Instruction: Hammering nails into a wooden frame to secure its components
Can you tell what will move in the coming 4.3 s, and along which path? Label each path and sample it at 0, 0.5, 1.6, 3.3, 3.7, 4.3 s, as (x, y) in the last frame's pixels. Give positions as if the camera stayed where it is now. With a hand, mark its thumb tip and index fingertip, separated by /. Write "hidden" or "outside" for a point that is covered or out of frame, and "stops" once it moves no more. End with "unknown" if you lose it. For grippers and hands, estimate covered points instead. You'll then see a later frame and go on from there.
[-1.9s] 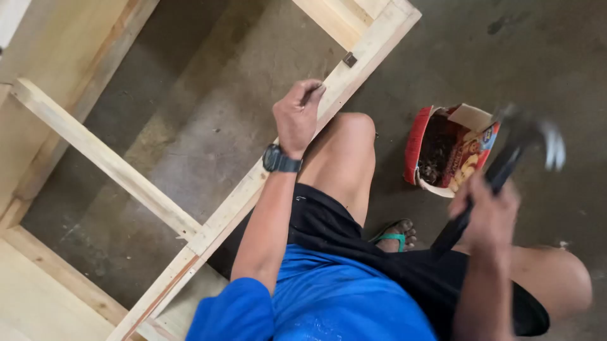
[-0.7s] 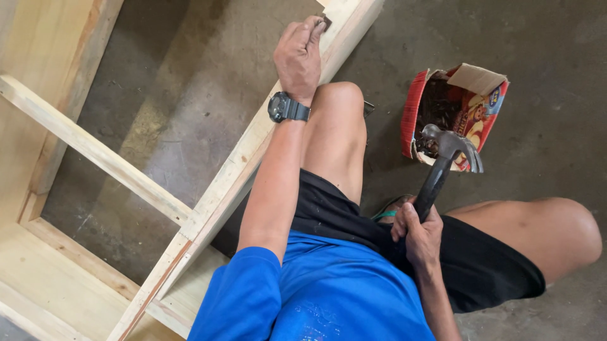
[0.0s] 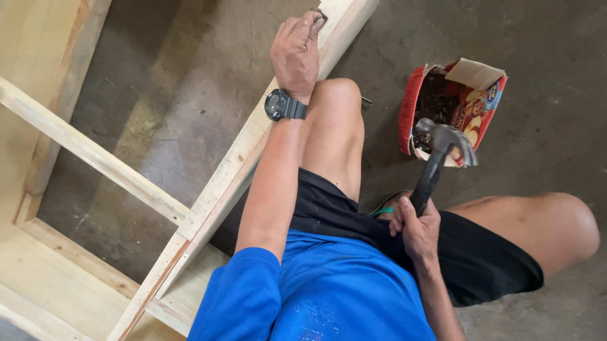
black-handled claw hammer: (433, 169) (362, 50) (350, 45) (352, 50) (356, 46) (361, 39)
left hand: (319, 22)/(319, 17) (323, 20)/(322, 13) (344, 51)/(314, 7) (338, 46)/(314, 4) stops
right hand: (402, 198)/(404, 202) (368, 97)/(380, 94) (354, 83)/(372, 90) (360, 84)/(381, 92) (362, 82)/(382, 88) (356, 83)/(378, 88)

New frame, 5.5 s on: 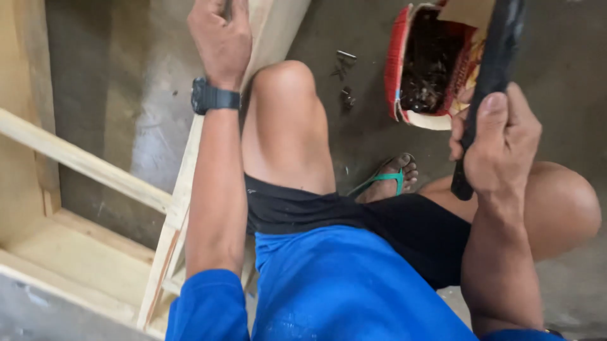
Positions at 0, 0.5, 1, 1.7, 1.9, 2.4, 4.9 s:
black-handled claw hammer: (497, 66) (598, 123) outside (606, 162) (604, 156) (541, 152) (505, 54)
small dark brown plastic clip: (347, 97) (347, 97) (347, 97) (347, 97) (345, 100) (392, 122) (229, 160)
left hand: outside/(231, 4) (347, 58)/(335, 55) (342, 48)/(333, 58) (360, 96)/(347, 94) (346, 104)/(342, 102) (385, 121)/(395, 115) (249, 158)/(243, 154)
right hand: (496, 92)/(466, 112) (597, 137)/(545, 138) outside/(576, 163) outside/(569, 162) outside/(567, 163) (568, 128)/(542, 123) (528, 21)/(483, 49)

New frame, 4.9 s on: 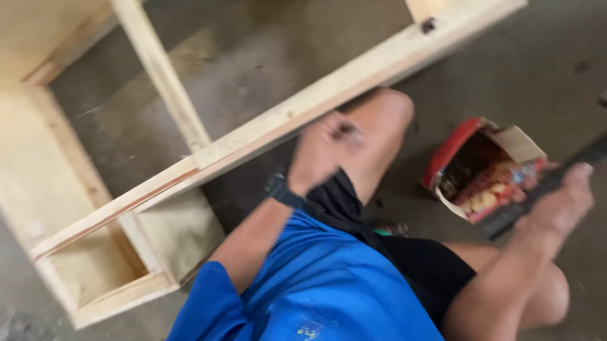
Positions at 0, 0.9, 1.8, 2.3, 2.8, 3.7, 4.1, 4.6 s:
black-handled claw hammer: (560, 178) (557, 152) (495, 149) (496, 147) (498, 146) (596, 221) outside (586, 310)
small dark brown plastic clip: (343, 131) (343, 69) (335, 59) (338, 59) (341, 60) (355, 70) stops
left hand: (365, 139)/(363, 133) (346, 79)/(342, 64) (336, 62)/(332, 55) (336, 60)/(333, 53) (338, 59)/(334, 53) (417, 114)/(412, 113) (411, 163)/(410, 159) (425, 126)/(420, 130)
right hand: (585, 165)/(546, 168) (551, 154)/(528, 161) (468, 165)/(459, 173) (468, 162)/(460, 172) (471, 160)/(463, 169) (596, 193)/(581, 212) outside/(594, 266) outside/(578, 304)

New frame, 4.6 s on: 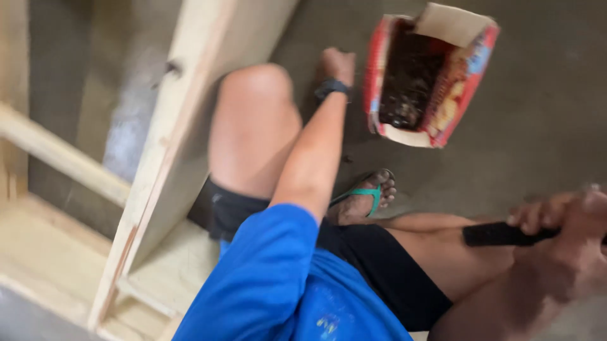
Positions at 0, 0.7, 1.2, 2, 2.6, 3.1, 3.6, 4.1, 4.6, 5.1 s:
black-handled claw hammer: (569, 231) (524, 100) (423, 121) (425, 101) (429, 99) (227, 106) (213, 111) (221, 112) (222, 125) (223, 115)
small metal nail: hidden (154, 125) (154, 99) (158, 84) (162, 81) (172, 79) (162, 82) (183, 74) stops
left hand: (347, 62)/(344, 68) (161, 127)/(157, 126) (157, 106)/(160, 105) (158, 88)/(157, 84) (163, 85)/(163, 83) (174, 82)/(175, 79) (163, 86)/(166, 83) (214, 97)/(170, 64) (211, 94)/(172, 62) (206, 95)/(169, 65)
right hand: (596, 221)/(560, 225) (506, 70)/(492, 104) (386, 122)/(391, 145) (391, 106)/(393, 129) (393, 105)/(392, 123) (254, 153)/(257, 146) (229, 149)/(252, 147) (236, 150)/(254, 144) (221, 169)/(240, 168) (251, 153)/(259, 153)

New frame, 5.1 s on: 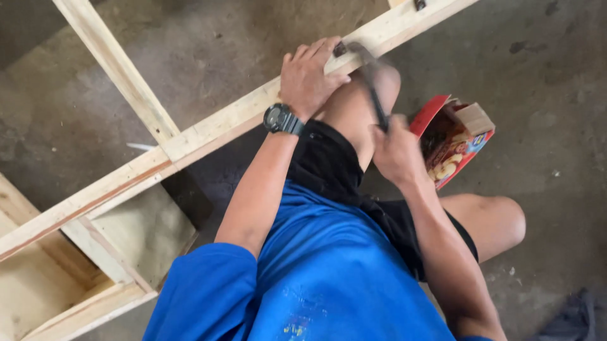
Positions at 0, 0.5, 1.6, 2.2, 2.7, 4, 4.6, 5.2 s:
black-handled claw hammer: (376, 99) (372, 95) (430, 110) (511, 114) (519, 108) (527, 98) (527, 209) (466, 294)
small dark brown plastic clip: hidden hidden hidden hidden hidden hidden (357, 119) (272, 127)
left hand: (351, 77)/(339, 39) (351, 72)/(340, 37) (350, 77)/(338, 39) (356, 85)/(341, 31) (329, 58)/(339, 40) (392, 119)/(390, 113) (362, 128)/(356, 128) (277, 137)/(281, 124)
right hand: (384, 136)/(388, 138) (375, 126)/(388, 131) (392, 138)/(401, 129) (486, 141)/(480, 147) (505, 130)/(481, 142) (506, 92)/(516, 94) (541, 187)/(525, 209) (464, 306)/(480, 282)

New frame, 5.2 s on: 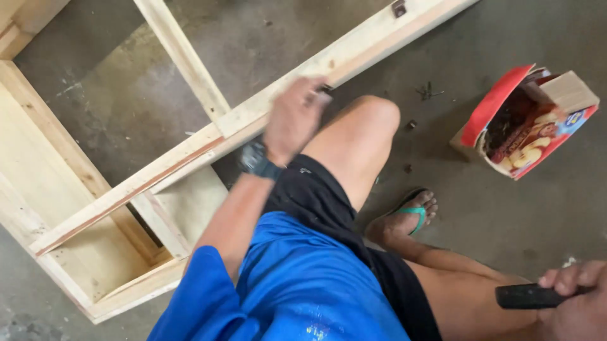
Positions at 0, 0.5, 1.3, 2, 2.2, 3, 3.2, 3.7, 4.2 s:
black-handled claw hammer: (560, 296) (545, 244) (537, 170) (538, 161) (541, 160) (539, 154) (537, 153) (537, 160) outside
small dark brown plastic clip: (324, 90) (298, 82) (317, 63) stops
left hand: (329, 100)/(335, 86) (298, 88)/(286, 71) (308, 65)/(303, 52) (307, 60)/(301, 51) (307, 60)/(301, 50) (309, 62)/(300, 49) (308, 62)/(300, 49) (312, 61)/(300, 42) (430, 101)/(435, 91)
right hand: (558, 311)/(580, 281) (541, 217)/(539, 229) (504, 171)/(507, 179) (502, 168)/(499, 179) (502, 167)/(501, 178) (500, 164)/(500, 174) (498, 163)/(500, 173) (501, 166)/(503, 178) (567, 220)/(577, 230)

